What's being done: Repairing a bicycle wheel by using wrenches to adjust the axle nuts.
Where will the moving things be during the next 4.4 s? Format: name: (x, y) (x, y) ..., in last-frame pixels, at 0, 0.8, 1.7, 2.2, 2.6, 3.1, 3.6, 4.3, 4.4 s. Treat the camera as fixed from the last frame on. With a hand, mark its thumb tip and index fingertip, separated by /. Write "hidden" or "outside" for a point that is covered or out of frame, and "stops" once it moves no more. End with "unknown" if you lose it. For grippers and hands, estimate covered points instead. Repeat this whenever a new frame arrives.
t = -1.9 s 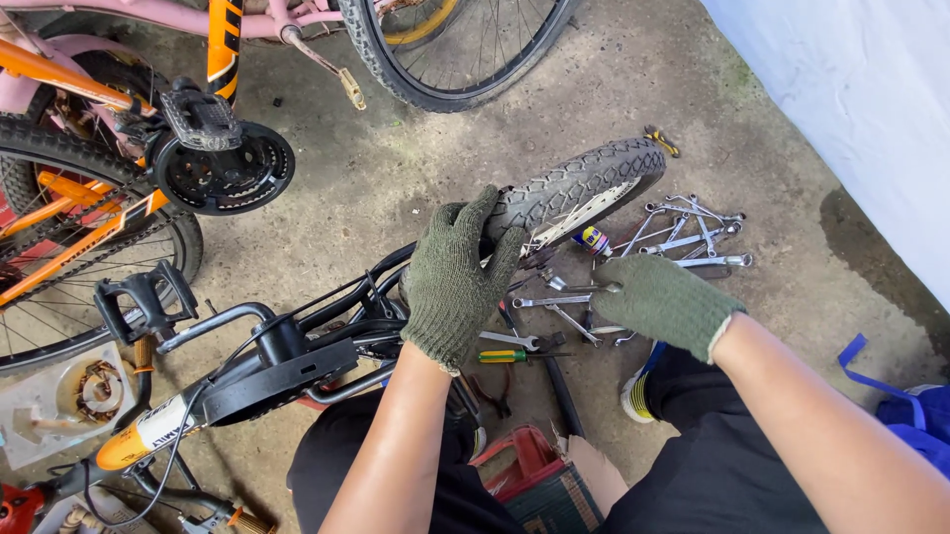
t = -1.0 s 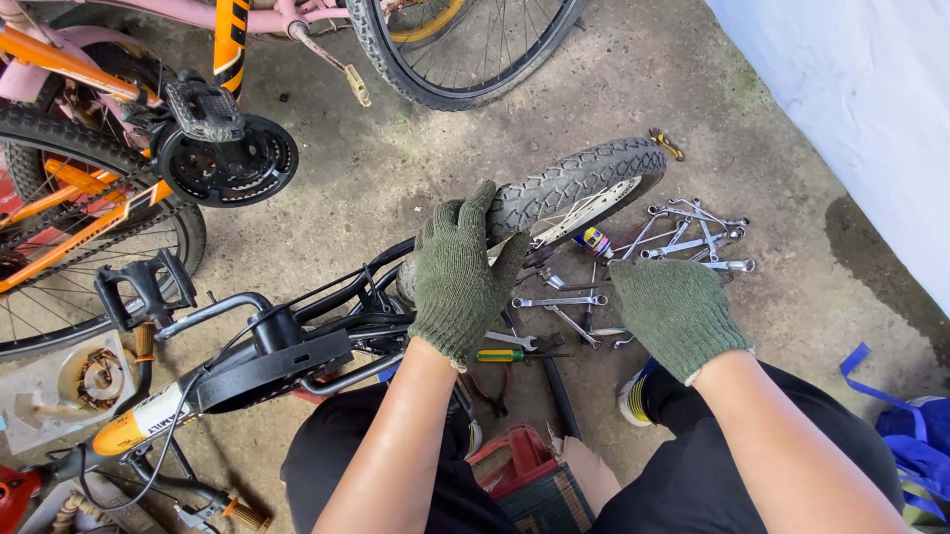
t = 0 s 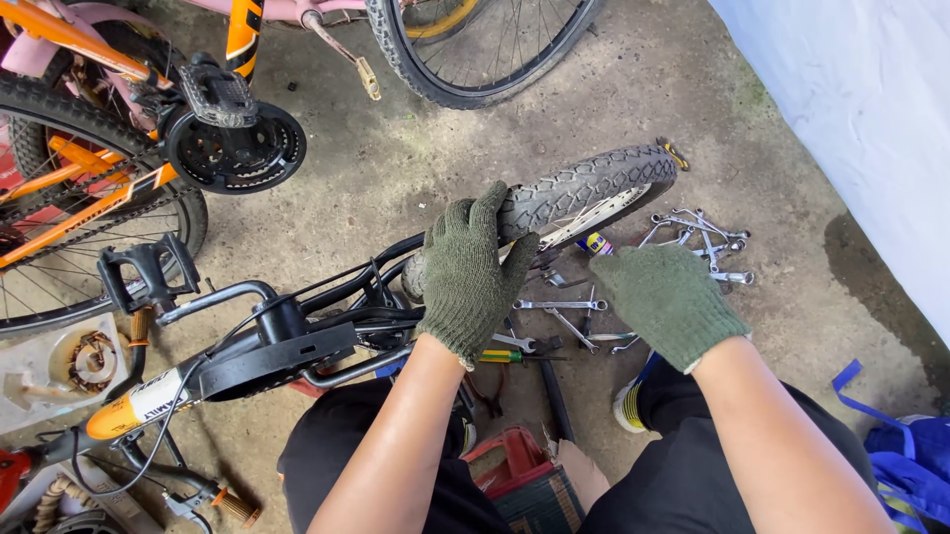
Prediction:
silver offset ring wrench: (591, 279) (571, 298) (589, 307) (620, 278) (557, 303) (519, 328) (572, 315) (602, 284) (566, 306)
left hand: (532, 239)/(502, 185) (546, 243)/(503, 194) (546, 242)/(499, 198) (543, 242)/(502, 203) (544, 241)/(506, 201) (544, 244)/(507, 206) (542, 244)/(513, 206) (548, 244)/(514, 204) (556, 244)/(518, 209)
right hand: (612, 291)/(594, 278) (562, 324)/(567, 292) (590, 318)/(575, 330) (650, 249)/(657, 248) (546, 278)/(547, 281) (488, 351)/(476, 344) (549, 328)/(566, 369) (621, 281)/(617, 251) (559, 296)/(557, 266)

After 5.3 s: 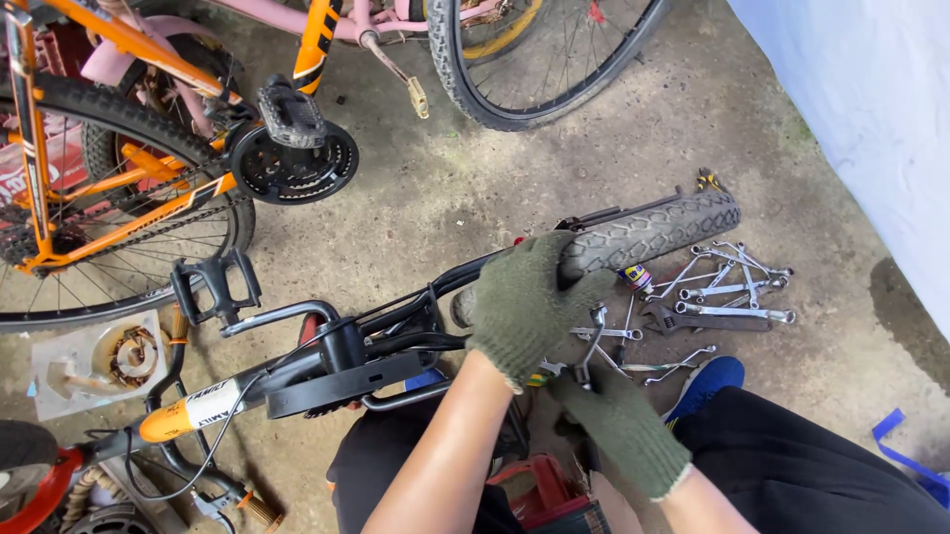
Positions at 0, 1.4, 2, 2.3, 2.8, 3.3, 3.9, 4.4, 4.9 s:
silver offset ring wrench: (592, 349) (675, 298) (657, 295) (652, 295) (654, 291) (661, 282) (655, 270) (649, 272) (634, 278)
left hand: (605, 281)/(567, 237) (584, 285)/(557, 245) (599, 279)/(552, 249) (584, 278)/(555, 244) (576, 279)/(548, 253) (591, 278)/(554, 223) (622, 334)/(609, 309) (549, 317)/(528, 310) (546, 312)/(528, 312)
right hand: (558, 386)/(549, 364) (767, 262)/(763, 246) (722, 254)/(720, 259) (712, 243)/(709, 271) (699, 227)/(702, 246) (751, 218)/(718, 220) (725, 219)/(711, 238) (716, 220)/(706, 241) (696, 229)/(679, 245)

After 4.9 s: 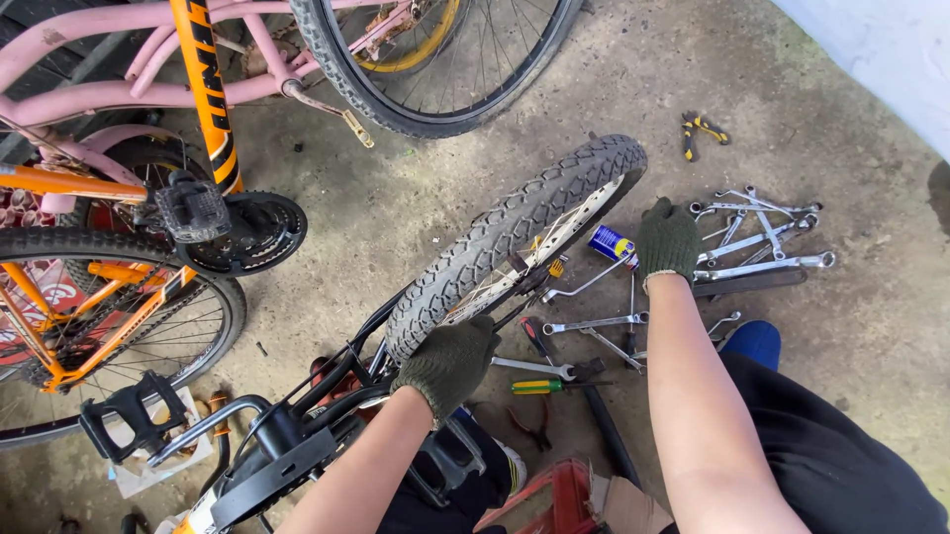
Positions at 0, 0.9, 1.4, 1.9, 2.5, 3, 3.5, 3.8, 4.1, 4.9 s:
small black bicycle with orange fork and white rims: (319, 441) (304, 446) (307, 446) (306, 445) (304, 448) (299, 452) (291, 445) (292, 441) (294, 434) (292, 424)
silver offset ring wrench: (612, 268) (595, 272) (583, 286) (569, 302) (558, 318) (545, 328) (533, 318) (534, 310) (544, 310) (547, 305)
left hand: (492, 341)/(477, 342) (486, 341)/(468, 339) (481, 345)/(466, 330) (481, 348)/(467, 335) (481, 349)/(467, 337) (475, 354)/(462, 343) (471, 340)/(459, 339) (472, 330)/(456, 340) (474, 326)/(461, 330) (475, 311)/(461, 337)
right hand: (663, 202)/(656, 220) (625, 229)/(623, 247) (594, 251)/(594, 279) (575, 271)/(571, 301) (560, 291)/(557, 314) (546, 317)/(534, 337) (527, 312)/(514, 333) (515, 306)/(516, 306) (528, 298)/(534, 305) (528, 299)/(526, 305)

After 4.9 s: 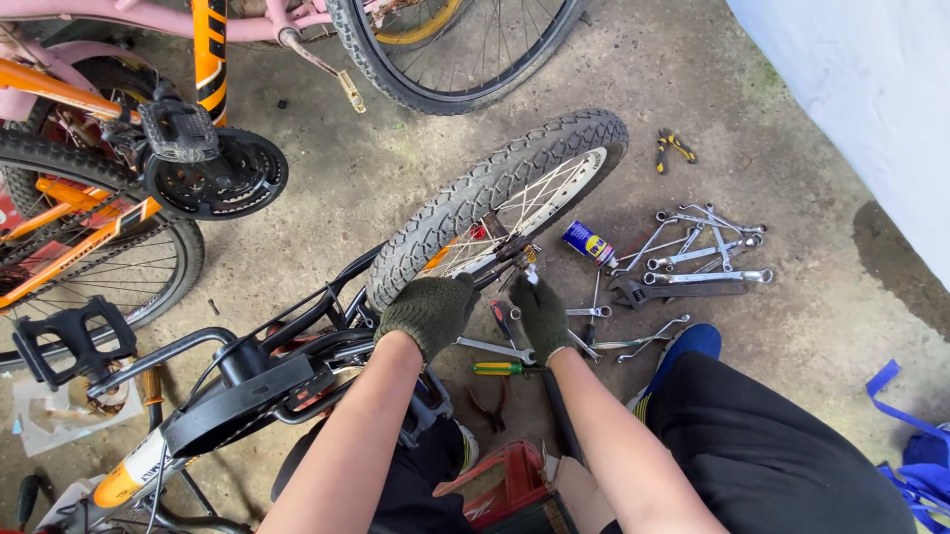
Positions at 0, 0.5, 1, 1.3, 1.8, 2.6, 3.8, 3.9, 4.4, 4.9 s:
small black bicycle with orange fork and white rims: (294, 365) (299, 362) (298, 358) (300, 356) (311, 356) (310, 357) (319, 362) (319, 361) (322, 357) (313, 349)
silver offset ring wrench: (534, 289) (559, 270) (579, 281) (564, 271) (559, 257) (573, 248) (588, 232) (587, 233) (591, 228) (582, 220)
left hand: (476, 282)/(456, 307) (473, 287)/(459, 293) (479, 267)/(465, 290) (483, 269)/(469, 288) (478, 290)/(469, 283) (482, 289)/(469, 284) (478, 294)/(461, 296) (476, 296)/(459, 297) (494, 276)/(466, 295) (484, 265)/(458, 278)
right hand: (518, 281)/(513, 288) (558, 270)/(558, 258) (577, 277)/(581, 278) (565, 252)/(576, 254) (563, 246)/(570, 258) (561, 219)/(584, 205) (637, 144)/(638, 173) (636, 143)/(637, 172) (643, 138)/(641, 159) (672, 147)/(631, 143)

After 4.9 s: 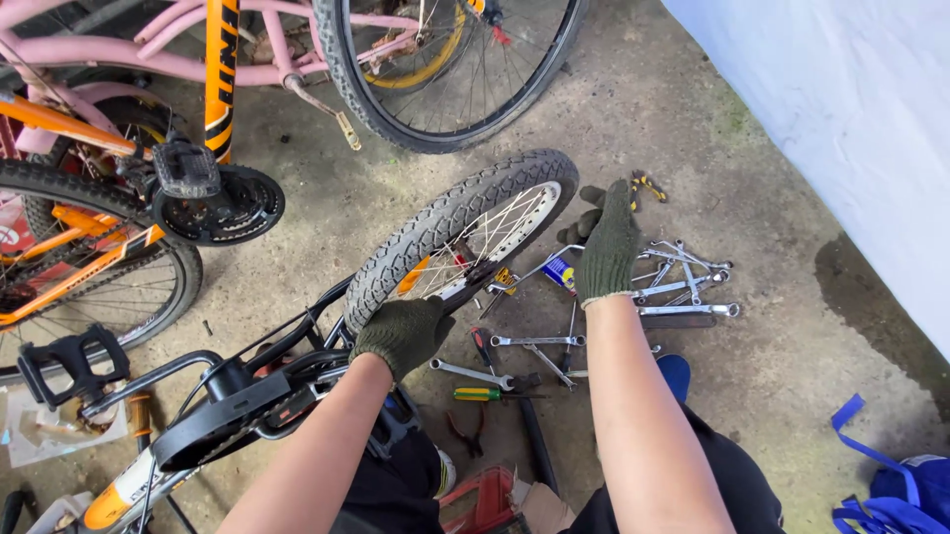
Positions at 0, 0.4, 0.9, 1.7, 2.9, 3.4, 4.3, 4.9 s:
small black bicycle with orange fork and white rims: (278, 384) (282, 379) (282, 379) (284, 394) (293, 406) (294, 383) (272, 403) (272, 403)
silver offset ring wrench: (545, 263) (567, 250) (560, 248) (539, 264) (551, 244) (550, 247) (548, 345) (410, 408)
left hand: (452, 304)/(429, 315) (546, 271)/(539, 245) (549, 276)/(542, 268) (479, 313)/(456, 311) (472, 309)/(456, 309) (472, 315)/(460, 299) (436, 435)/(438, 407) (328, 485)/(330, 461)
right hand: (625, 199)/(589, 193) (619, 180)/(601, 185) (601, 188)/(605, 174) (588, 181)/(594, 201) (624, 172)/(623, 187) (515, 258)/(533, 262) (542, 307)/(557, 301) (533, 324)/(548, 311)

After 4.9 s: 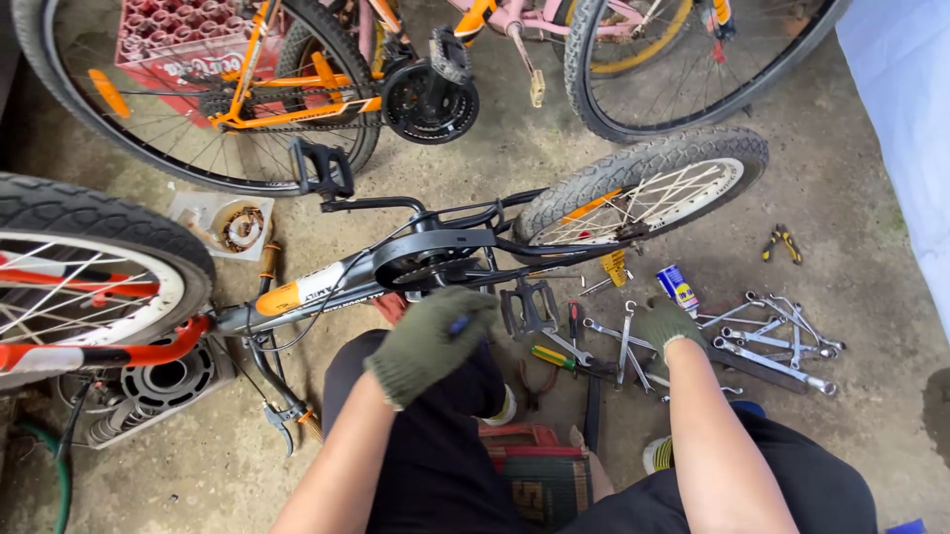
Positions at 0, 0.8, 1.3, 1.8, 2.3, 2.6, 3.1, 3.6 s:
small black bicycle with orange fork and white rims: (475, 242) (486, 241) (494, 236) (497, 247) (507, 233) (502, 239) (488, 236) (481, 233)
left hand: (489, 323)/(496, 307) (329, 307)/(315, 301) (335, 306)/(321, 269) (334, 296)/(330, 275) (342, 259)/(343, 236) (343, 268)/(344, 246) (332, 276)/(319, 231) (402, 295)/(410, 291)
right hand: (632, 307)/(644, 304) (505, 251)/(523, 242) (503, 246)/(534, 246) (503, 260)/(532, 253) (527, 252)/(541, 251) (523, 248)/(540, 253) (513, 267)/(538, 249) (520, 251)/(527, 249)

